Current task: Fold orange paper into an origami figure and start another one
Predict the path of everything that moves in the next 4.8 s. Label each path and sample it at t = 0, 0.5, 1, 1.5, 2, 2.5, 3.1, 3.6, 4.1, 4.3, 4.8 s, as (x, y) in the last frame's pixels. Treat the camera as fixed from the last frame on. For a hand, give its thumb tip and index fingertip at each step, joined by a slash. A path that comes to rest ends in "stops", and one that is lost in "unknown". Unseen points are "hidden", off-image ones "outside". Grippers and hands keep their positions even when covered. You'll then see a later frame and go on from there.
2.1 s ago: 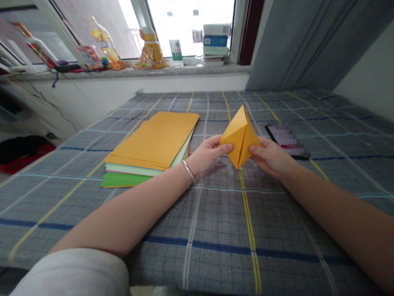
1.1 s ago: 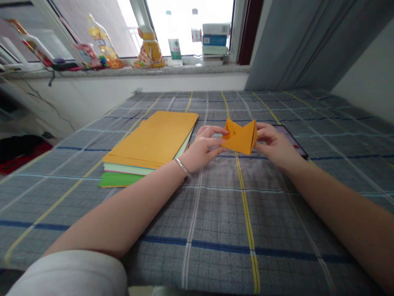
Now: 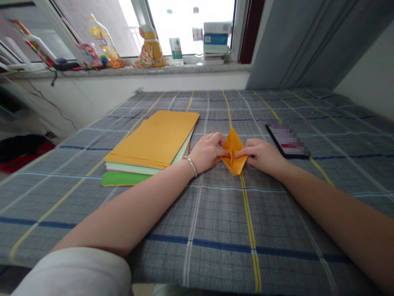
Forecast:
orange origami boat: (234, 154) (235, 158) (235, 157) (233, 147) (233, 150) (231, 147) (233, 146) (237, 136) stops
left hand: (224, 155)/(227, 156) (228, 160)/(227, 160) (228, 159)/(228, 160) (220, 150)/(225, 147) (220, 157)/(224, 151) (209, 142)/(216, 141) (212, 141)/(210, 142) (211, 139)/(217, 129) (224, 148)/(229, 140) (245, 156)/(241, 144) (226, 146)/(221, 145)
right hand: (242, 156)/(235, 159) (243, 158)/(237, 163) (244, 157)/(237, 163) (248, 152)/(238, 140) (241, 160)/(244, 157) (249, 152)/(250, 151) (253, 145)/(263, 145) (248, 142)/(250, 140) (254, 138)/(249, 132) (249, 147)/(246, 136) (252, 142)/(244, 139)

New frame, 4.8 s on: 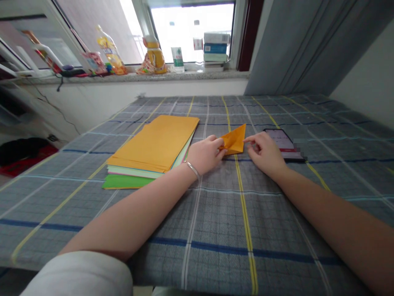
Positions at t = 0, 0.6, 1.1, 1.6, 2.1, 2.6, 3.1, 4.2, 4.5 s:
orange origami boat: (235, 141) (228, 148) (227, 147) (244, 131) (248, 130) stops
left hand: (225, 150)/(220, 149) (208, 143)/(215, 137) (211, 145)/(209, 146) (206, 141)/(210, 131) (208, 151)/(209, 146) (207, 151)/(210, 147) (195, 145)/(189, 133) (182, 139)/(177, 144) (179, 146)/(177, 150)
right hand: (250, 146)/(242, 143) (245, 152)/(244, 146) (245, 154)/(247, 155) (256, 140)/(257, 140) (256, 138)/(258, 137) (258, 137)/(258, 134) (249, 145)/(249, 131) (243, 155)/(236, 152) (243, 156)/(236, 153)

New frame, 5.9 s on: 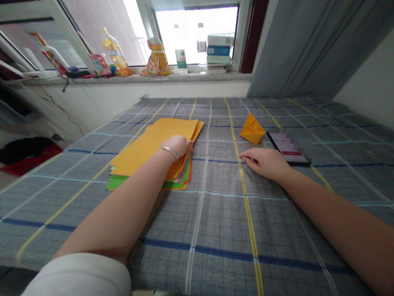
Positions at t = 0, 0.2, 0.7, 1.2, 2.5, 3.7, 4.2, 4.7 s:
orange paper sheet: hidden (189, 136) (190, 170) (208, 161) (227, 177) (225, 182) (225, 177) (228, 163)
left hand: (191, 142)/(184, 147) (189, 141)/(184, 147) (213, 151)/(206, 159) (241, 170)/(231, 176) (217, 163)/(215, 150) (203, 152)/(201, 141) (203, 151)/(202, 136) (199, 136)/(203, 136)
right hand: (244, 158)/(240, 158) (244, 159)/(240, 159) (245, 159)/(237, 153) (239, 158)/(235, 141) (252, 157)/(256, 148) (263, 194)/(241, 189) (263, 188)/(260, 189) (247, 167)/(259, 173)

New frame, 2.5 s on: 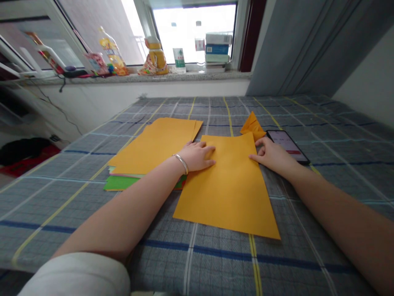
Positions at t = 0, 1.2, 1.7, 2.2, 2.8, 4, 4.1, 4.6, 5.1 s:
orange paper sheet: (227, 177) (224, 182) (224, 177) (227, 163) (228, 155) (231, 155) (232, 154) (236, 159) (237, 158)
left hand: (216, 163)/(214, 149) (202, 152)/(200, 140) (202, 150)/(201, 136) (197, 136)/(201, 135) (204, 139)/(204, 140) (203, 151)/(204, 139) (204, 149)/(202, 137) (206, 146)/(210, 137) (208, 144)/(211, 138)
right hand: (251, 156)/(255, 148) (262, 194)/(240, 189) (262, 187)/(259, 188) (246, 167)/(258, 172) (249, 157)/(255, 162) (253, 151)/(248, 149) (254, 152)/(249, 149) (257, 147)/(255, 144) (258, 146)/(259, 142)

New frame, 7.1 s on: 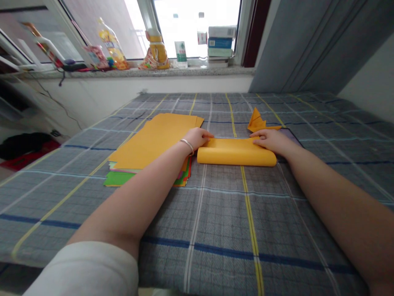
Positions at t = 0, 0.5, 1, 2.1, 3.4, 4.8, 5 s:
left hand: (207, 140)/(213, 137) (208, 140)/(214, 139) (221, 147)/(215, 146) (226, 150)/(230, 142) (222, 145)/(219, 137) (211, 140)/(214, 141) (219, 144)/(214, 144)

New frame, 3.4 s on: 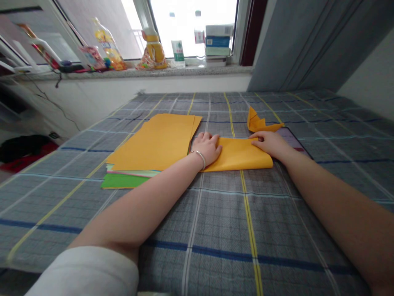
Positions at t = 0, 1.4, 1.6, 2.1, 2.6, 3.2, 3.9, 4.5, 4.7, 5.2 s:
left hand: (221, 145)/(218, 137) (210, 140)/(212, 141) (217, 144)/(212, 144) (223, 150)/(218, 138) (226, 150)/(228, 143) (236, 159)/(236, 146) (240, 172)/(249, 159) (250, 173)/(248, 160) (256, 174)/(251, 156) (274, 175)/(254, 144)

